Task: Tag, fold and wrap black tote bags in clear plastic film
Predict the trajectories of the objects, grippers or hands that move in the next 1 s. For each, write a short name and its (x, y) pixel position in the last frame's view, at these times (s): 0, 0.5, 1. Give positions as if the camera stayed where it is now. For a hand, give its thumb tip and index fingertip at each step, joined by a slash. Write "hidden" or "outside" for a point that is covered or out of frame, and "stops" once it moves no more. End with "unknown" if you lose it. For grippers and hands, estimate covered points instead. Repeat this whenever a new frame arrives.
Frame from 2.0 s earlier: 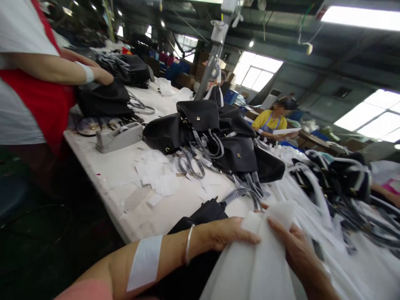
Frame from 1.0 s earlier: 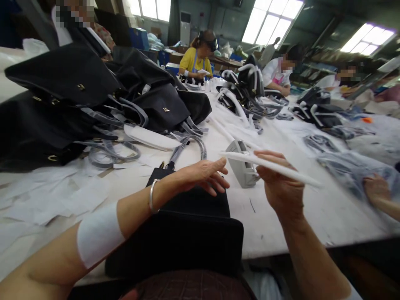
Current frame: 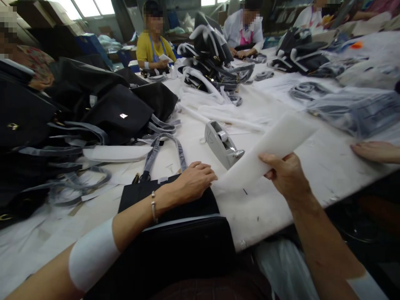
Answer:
white foam strip: (266, 156) (249, 177) (248, 153)
left hand: (211, 183)/(214, 185) (205, 194)/(205, 191) (205, 193)/(202, 197)
right hand: (256, 155)/(257, 156) (241, 187)/(237, 157) (230, 168)/(230, 169)

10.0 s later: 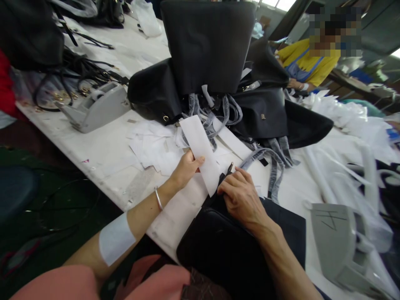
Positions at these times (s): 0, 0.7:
white foam strip: (201, 154) (219, 161)
left hand: (208, 157)/(205, 152) (219, 177)/(218, 166)
right hand: (228, 190)/(218, 192) (227, 170)/(225, 166)

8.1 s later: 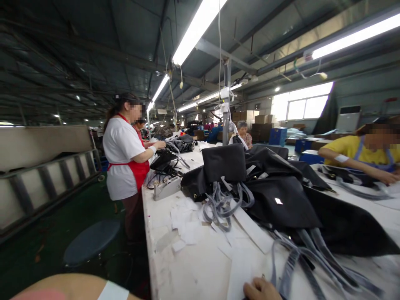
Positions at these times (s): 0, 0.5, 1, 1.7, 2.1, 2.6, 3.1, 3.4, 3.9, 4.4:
white foam strip: hidden hidden (238, 287) (237, 271) (234, 282) (226, 287) (220, 297) (218, 298) (214, 299) outside

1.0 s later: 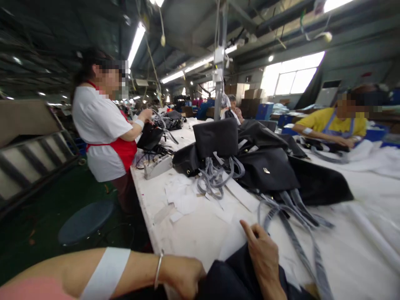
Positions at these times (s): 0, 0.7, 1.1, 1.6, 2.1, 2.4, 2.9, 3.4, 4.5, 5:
black tote bag with wrapped handles: (250, 279) outside outside outside outside outside outside outside outside outside
white foam strip: (233, 242) (233, 232) (229, 239) (222, 244) (218, 253) (215, 253) (212, 255) (192, 270) hidden hidden
right hand: (243, 225)/(244, 234) (255, 224)/(257, 240) (239, 222)/(242, 230) (239, 222)/(244, 233) (243, 223)/(248, 230) (243, 219)/(246, 228) (246, 219)/(249, 222) (262, 230)/(265, 226) unknown

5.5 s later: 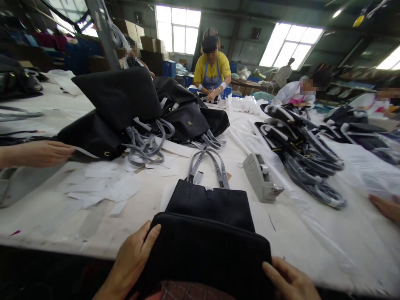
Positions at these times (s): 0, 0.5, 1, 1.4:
black tote bag with wrapped handles: (209, 242) (208, 230) (202, 224) (202, 215)
white foam strip: (168, 196) (165, 188) (165, 188) hidden
left hand: (159, 220)/(160, 226) (203, 222)/(205, 202) (202, 219)/(205, 202) (196, 179)/(200, 179)
right hand: (260, 253)/(264, 266) (256, 240)/(266, 246) (196, 161)/(193, 160) (191, 175)/(189, 175)

